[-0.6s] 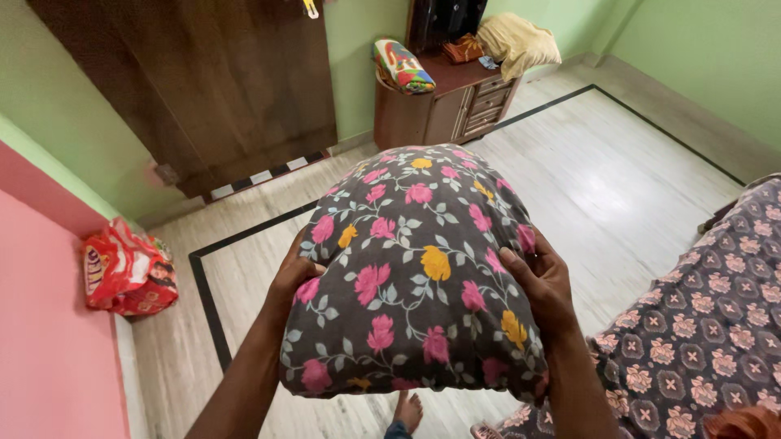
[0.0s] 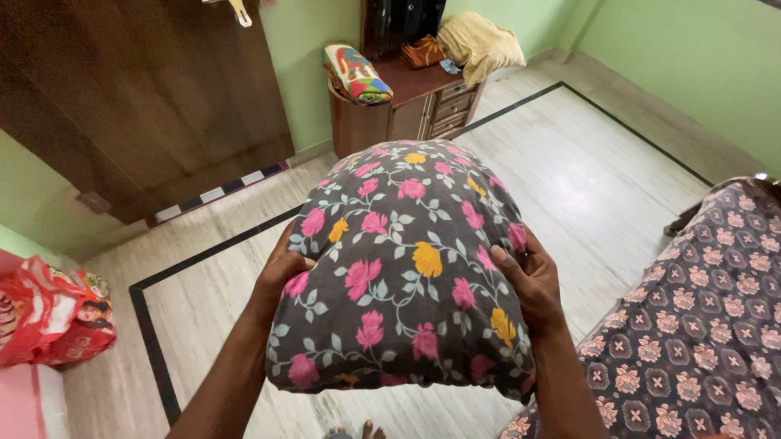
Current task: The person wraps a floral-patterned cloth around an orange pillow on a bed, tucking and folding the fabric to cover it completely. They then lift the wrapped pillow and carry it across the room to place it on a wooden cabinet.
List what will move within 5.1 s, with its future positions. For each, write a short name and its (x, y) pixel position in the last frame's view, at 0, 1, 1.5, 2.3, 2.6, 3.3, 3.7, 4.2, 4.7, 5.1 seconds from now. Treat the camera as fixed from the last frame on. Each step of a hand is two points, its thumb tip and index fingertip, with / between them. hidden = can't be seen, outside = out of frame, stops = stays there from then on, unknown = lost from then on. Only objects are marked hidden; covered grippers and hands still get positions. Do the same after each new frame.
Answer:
dark floral pillow: (403, 271) (444, 164) (447, 144) (471, 131) (475, 121) (473, 109) (476, 101) (475, 97) (473, 100) (463, 102)
left hand: (300, 263)/(313, 214) (367, 152)/(376, 124) (385, 134)/(390, 118) (424, 117)/(425, 110) (430, 106)/(430, 99) (428, 98)/(426, 92) (435, 87)/(430, 83) (436, 84)/(430, 80) (437, 88)/(427, 83) (429, 95)/(420, 87)
right hand: (497, 250)/(495, 218) (515, 150)/(518, 134) (503, 130)/(509, 119) (514, 122)/(516, 119) (517, 113)/(518, 110) (512, 99)/(511, 99) (513, 94)/(512, 95) (511, 90)/(509, 90) (507, 92)/(504, 93) (496, 96)/(494, 94)

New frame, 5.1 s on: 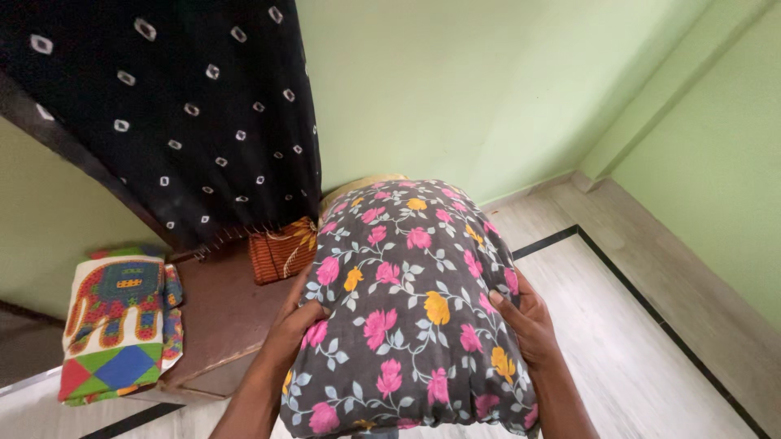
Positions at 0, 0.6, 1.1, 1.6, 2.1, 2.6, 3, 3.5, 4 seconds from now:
dark floral pillow: (411, 309) (400, 291) (398, 271) (412, 241) (418, 224) (415, 224) (408, 220) (404, 222) (389, 226)
left hand: (323, 308)/(321, 262) (325, 303)/(319, 267) (332, 287)/(322, 255) (366, 255)/(352, 230) (388, 245)/(368, 226) (383, 253)/(359, 246) (406, 233)/(379, 212) (419, 246)/(388, 222) (365, 264)/(357, 254)
right hand: (493, 294)/(494, 263) (462, 279)/(462, 252) (451, 257)/(450, 235) (456, 223)/(451, 206) (462, 213)/(452, 199) (462, 216)/(455, 208) (464, 224)/(460, 229) (470, 230)/(460, 226) (418, 212)/(413, 211)

